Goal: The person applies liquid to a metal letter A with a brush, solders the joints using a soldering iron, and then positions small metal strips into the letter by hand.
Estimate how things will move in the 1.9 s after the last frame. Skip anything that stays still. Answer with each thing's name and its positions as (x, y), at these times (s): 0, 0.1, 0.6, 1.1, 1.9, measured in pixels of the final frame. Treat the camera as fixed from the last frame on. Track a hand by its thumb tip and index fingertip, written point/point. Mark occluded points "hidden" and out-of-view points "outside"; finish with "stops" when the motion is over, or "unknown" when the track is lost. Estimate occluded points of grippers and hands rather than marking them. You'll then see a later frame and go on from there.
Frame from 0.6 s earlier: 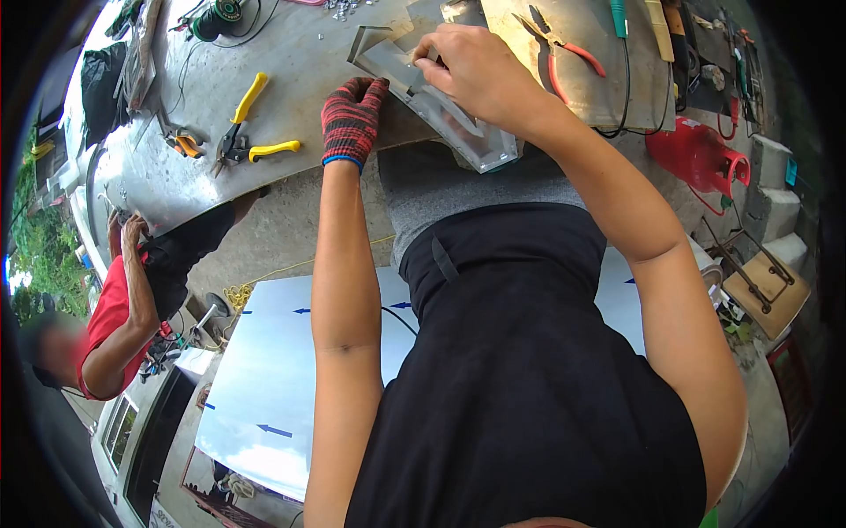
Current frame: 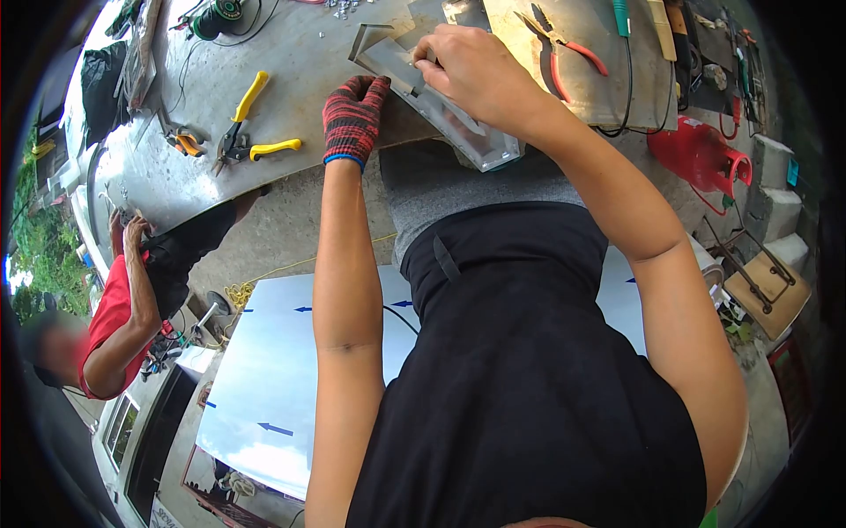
small metal strip: (419, 86) (416, 82) (400, 78) (398, 77) (411, 81)
right hand: (423, 61)/(429, 59) (420, 59)/(427, 57) (401, 57)/(409, 52) (398, 56)/(397, 50) (408, 60)/(417, 57)

